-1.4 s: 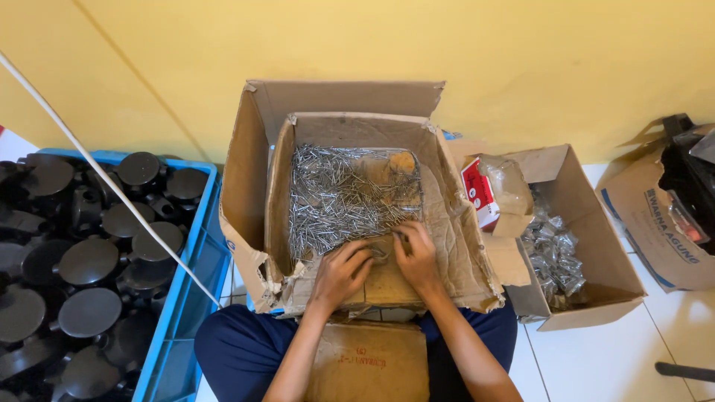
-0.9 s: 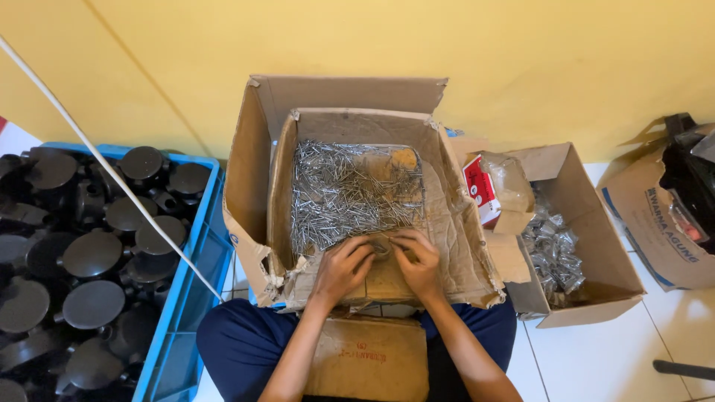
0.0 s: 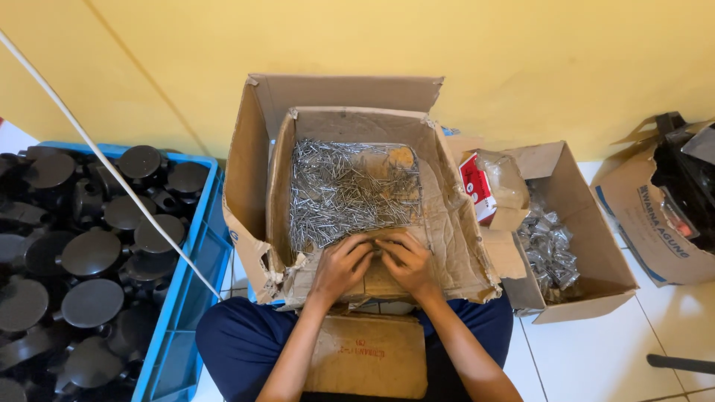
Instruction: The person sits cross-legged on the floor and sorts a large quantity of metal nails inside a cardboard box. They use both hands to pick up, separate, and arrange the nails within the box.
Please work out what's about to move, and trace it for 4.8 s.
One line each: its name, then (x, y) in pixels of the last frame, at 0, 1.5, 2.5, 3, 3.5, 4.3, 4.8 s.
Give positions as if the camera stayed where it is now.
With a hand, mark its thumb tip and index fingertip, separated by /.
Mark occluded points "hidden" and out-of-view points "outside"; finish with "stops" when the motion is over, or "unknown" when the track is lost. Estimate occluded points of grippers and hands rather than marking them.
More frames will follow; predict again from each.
right hand: (381, 246)/(377, 243) (373, 262)/(372, 250) (374, 252)/(376, 247) (388, 251)/(385, 246) (392, 244)/(389, 239) (386, 215)/(381, 208) (394, 209)/(389, 200)

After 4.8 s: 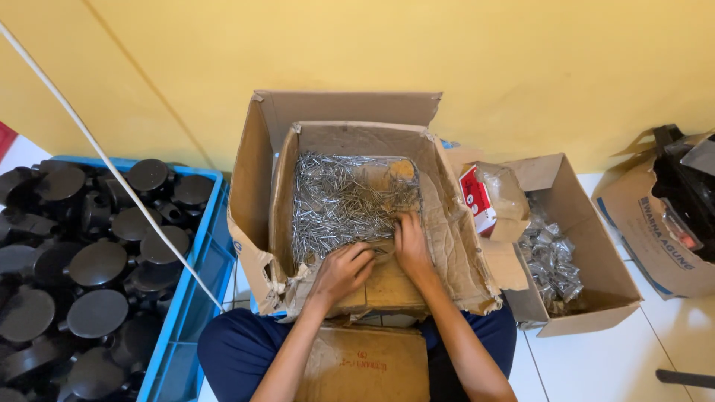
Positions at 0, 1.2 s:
right hand: (397, 223)/(392, 214) (383, 253)/(381, 249)

